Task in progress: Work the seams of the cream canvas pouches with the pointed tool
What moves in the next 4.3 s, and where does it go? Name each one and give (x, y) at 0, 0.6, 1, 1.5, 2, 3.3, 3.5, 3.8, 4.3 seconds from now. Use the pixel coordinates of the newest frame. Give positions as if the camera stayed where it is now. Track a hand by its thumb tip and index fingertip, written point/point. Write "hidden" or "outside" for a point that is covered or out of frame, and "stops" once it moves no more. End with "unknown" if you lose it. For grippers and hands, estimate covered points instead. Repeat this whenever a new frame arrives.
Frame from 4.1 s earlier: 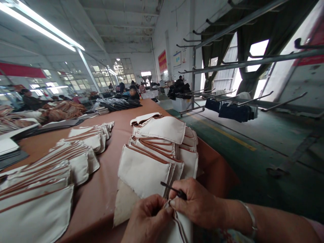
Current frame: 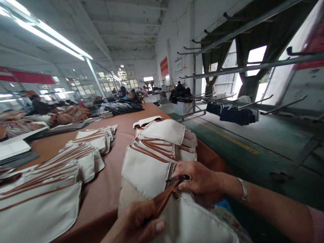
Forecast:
dark pointed tool: (177, 178) (188, 170) (183, 175) (179, 176) (182, 167) (180, 170) (179, 171) (179, 174) hidden
cream canvas pouch with brown trim: (192, 221) (178, 220) (169, 220) (177, 206) (179, 194) (183, 198) (183, 200) (184, 205) (178, 208)
right hand: (178, 188)/(174, 183) (181, 198)/(184, 191) (179, 192)/(176, 186) (176, 188)/(176, 188) (178, 180)/(179, 180) (179, 184)/(179, 183) (179, 190)/(179, 184) (180, 188)/(177, 187) (184, 195)/(182, 199)

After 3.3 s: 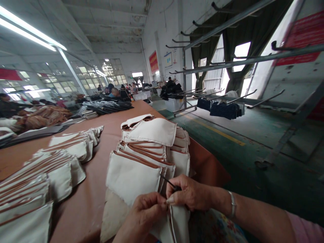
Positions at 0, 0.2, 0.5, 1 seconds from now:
cream canvas pouch with brown trim: (175, 224) (175, 227) (177, 232) (169, 242)
left hand: (170, 206)/(168, 213) (169, 207)/(169, 216) (166, 208)/(166, 221) (163, 207)/(163, 228)
right hand: (169, 204)/(170, 201) (169, 213)/(170, 203) (171, 208)/(167, 207) (176, 221)/(173, 228)

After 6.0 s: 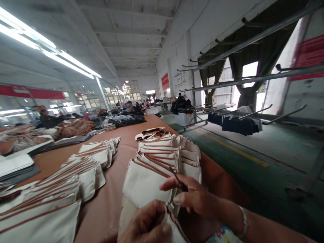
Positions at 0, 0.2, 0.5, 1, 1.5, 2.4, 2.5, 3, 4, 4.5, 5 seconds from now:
dark pointed tool: (179, 181) (172, 187) (177, 189) (175, 191) (181, 191) (181, 195) (178, 199) (181, 197) (191, 192) (197, 190) (187, 199)
cream canvas pouch with brown trim: (173, 228) (172, 227) (173, 233) (183, 240) (183, 240) outside outside outside outside (192, 240) outside
right hand: (176, 203)/(166, 191) (173, 217)/(167, 205) (172, 210)/(174, 208) (174, 226)/(175, 212) (183, 217)/(179, 214) (183, 230)/(180, 224) (185, 236)/(182, 228) (181, 226)/(180, 221) (191, 238)/(186, 235) (188, 205)/(186, 212) (184, 227)/(187, 228)

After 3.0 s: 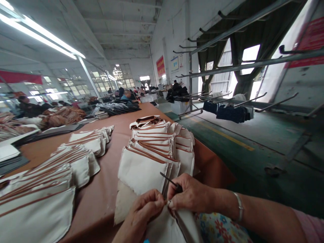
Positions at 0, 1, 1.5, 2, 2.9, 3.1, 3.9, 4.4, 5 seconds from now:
dark pointed tool: (172, 182) (182, 178) (189, 175) (178, 185) (165, 195) (188, 163) (173, 183) (178, 177) (179, 175)
cream canvas pouch with brown trim: (173, 227) (176, 232) (181, 223) (181, 225) (190, 226) (184, 216) (174, 221) (176, 215) (179, 212)
left hand: (165, 206)/(162, 210) (171, 207)/(164, 222) (172, 210)/(166, 221) unknown
right hand: (172, 209)/(171, 204) (181, 220)/(176, 217) (179, 190)/(177, 196) (173, 211)/(177, 211) (172, 236)/(168, 210) (186, 186)/(187, 182) (170, 205)/(171, 197) (173, 192)/(174, 195) (176, 192)/(177, 191)

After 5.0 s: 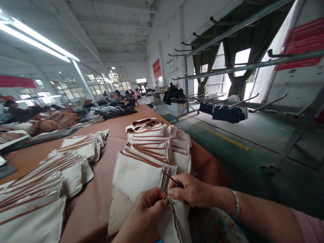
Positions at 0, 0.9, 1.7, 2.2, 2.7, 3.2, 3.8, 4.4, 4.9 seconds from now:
dark pointed tool: (174, 180) (170, 185) (176, 181) (190, 223) (188, 219) (183, 199) (179, 181) (176, 178) (179, 180)
cream canvas pouch with brown trim: (174, 221) (178, 225) (173, 226) (181, 227) (185, 230) (191, 230) (178, 222) (179, 217) (180, 223)
left hand: (172, 201)/(169, 208) (164, 207)/(166, 214) (168, 205)/(166, 212) (175, 209)/(174, 217) (177, 214)/(173, 225) (182, 218)/(180, 225) (171, 201)/(170, 211) (170, 195)/(165, 212) (176, 201)/(169, 212)
right hand: (170, 199)/(172, 197) (173, 199)/(174, 202) (172, 194)/(174, 191) (194, 229)/outside (194, 223)/outside (191, 160)/(194, 173) (178, 206)/(175, 198) (174, 196)/(176, 197) (175, 204)/(176, 200)

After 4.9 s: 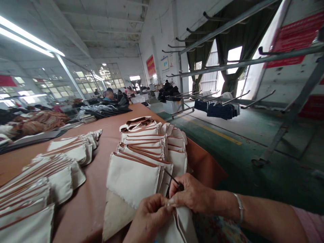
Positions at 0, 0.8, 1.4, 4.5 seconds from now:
dark pointed tool: (175, 181) (183, 177) (190, 173) (158, 155)
cream canvas pouch with brown trim: (177, 226) (172, 236) (176, 227) (135, 123)
cream canvas pouch with brown trim: (132, 179) (132, 179) (132, 179) (124, 184)
left hand: (172, 204)/(166, 214) (171, 207)/(167, 221) (169, 215)/(165, 223) (140, 182)/(145, 172)
right hand: (172, 206)/(173, 202) (184, 228)/(176, 222) (180, 188)/(175, 189) (155, 163)/(153, 163)

